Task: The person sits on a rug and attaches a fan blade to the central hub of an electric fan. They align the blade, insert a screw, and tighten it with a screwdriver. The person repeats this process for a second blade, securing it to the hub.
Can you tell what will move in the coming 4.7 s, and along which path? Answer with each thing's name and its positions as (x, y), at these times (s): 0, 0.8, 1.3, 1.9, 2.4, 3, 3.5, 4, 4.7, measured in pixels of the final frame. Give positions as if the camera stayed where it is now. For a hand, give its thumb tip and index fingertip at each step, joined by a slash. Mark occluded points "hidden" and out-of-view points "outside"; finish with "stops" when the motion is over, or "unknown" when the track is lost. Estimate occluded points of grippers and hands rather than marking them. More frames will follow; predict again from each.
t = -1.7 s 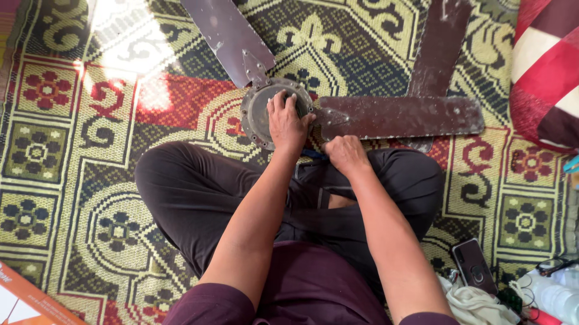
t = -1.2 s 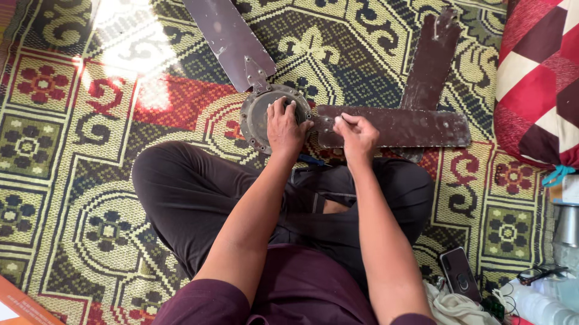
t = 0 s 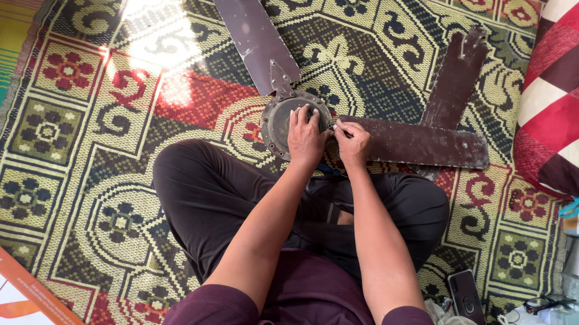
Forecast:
right hand: (335, 126)/(339, 119) (334, 127)/(333, 120) (334, 126)/(330, 119) (330, 124)/(337, 117) (329, 116)/(334, 121) (334, 123)/(339, 119) (326, 114)/(339, 127) (330, 117)/(337, 123) (333, 120)/(342, 118)

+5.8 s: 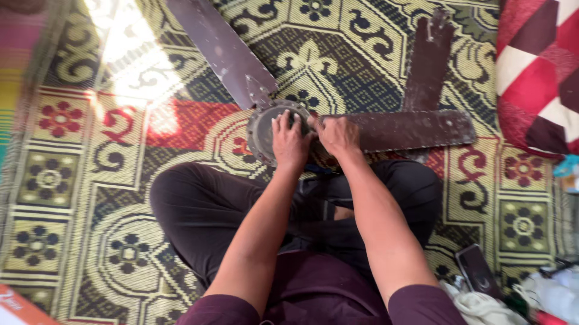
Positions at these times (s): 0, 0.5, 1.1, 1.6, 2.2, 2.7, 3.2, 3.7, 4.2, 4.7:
small metal screw: hidden hidden hidden hidden hidden hidden hidden (335, 158) (357, 147) (336, 154)
right hand: (314, 123)/(331, 137) (339, 174)/(349, 175) (302, 167)/(334, 143) (302, 165)/(332, 152) (325, 170)/(324, 172) (328, 170)/(328, 172) (328, 167)/(327, 169) (339, 159)/(339, 154) (363, 148)/(363, 141) (307, 169)/(306, 166)

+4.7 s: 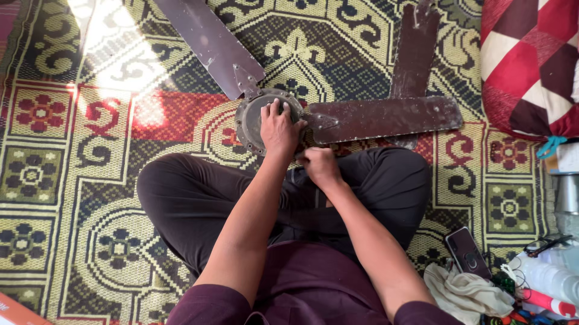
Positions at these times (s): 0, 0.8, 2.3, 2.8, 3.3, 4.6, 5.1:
small metal screw: (329, 141) (300, 154) (314, 121) (301, 121) (298, 124) hidden hidden
left hand: (304, 124)/(285, 103) (304, 125)/(285, 104) (289, 143)/(299, 112) (286, 145)/(299, 111) stops
right hand: (302, 158)/(300, 155) (303, 156)/(301, 154) (317, 121)/(317, 117) (310, 121)/(304, 117) (310, 121)/(300, 121) (304, 127)/(296, 117) (304, 127)/(296, 116)

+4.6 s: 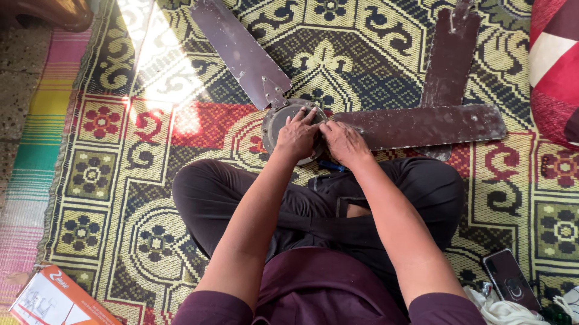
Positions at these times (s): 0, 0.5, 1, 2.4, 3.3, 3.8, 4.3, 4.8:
left hand: (310, 150)/(321, 123) (310, 149)/(321, 122) (309, 143)/(320, 122) (315, 140)/(321, 123) (321, 140)/(321, 122) stops

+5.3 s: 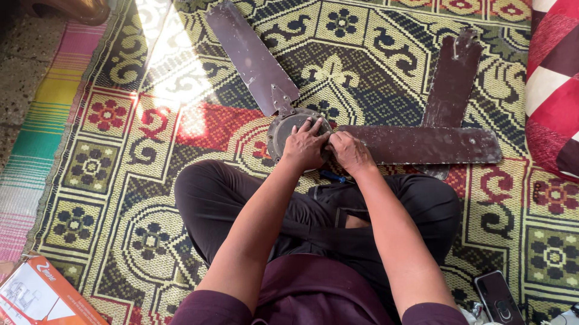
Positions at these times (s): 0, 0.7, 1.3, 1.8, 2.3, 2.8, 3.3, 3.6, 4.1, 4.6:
left hand: (329, 151)/(329, 132) (326, 153)/(330, 133) (323, 154)/(329, 132) (327, 152)/(329, 131) (323, 154)/(329, 131) (327, 151)/(328, 132) (325, 155)/(329, 133) (326, 157)/(328, 135) (319, 159)/(331, 136) (319, 156)/(331, 129)
right hand: (330, 145)/(335, 141) (327, 146)/(334, 144) (327, 146)/(336, 148) (334, 144)/(333, 144) (340, 143)/(332, 143) (337, 145)/(334, 143) (332, 146)/(334, 145) (369, 142)/(369, 140) (357, 159)/(355, 162) (373, 156)/(380, 151)

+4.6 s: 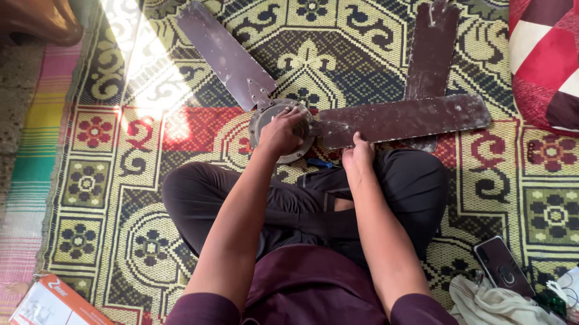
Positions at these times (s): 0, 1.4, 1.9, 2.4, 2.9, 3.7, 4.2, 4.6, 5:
left hand: (297, 141)/(306, 112) (314, 135)/(310, 130) (311, 134)/(310, 130) (310, 134)/(314, 130) (313, 134)/(311, 130) (315, 137)/(313, 129) (314, 133)/(309, 132) stops

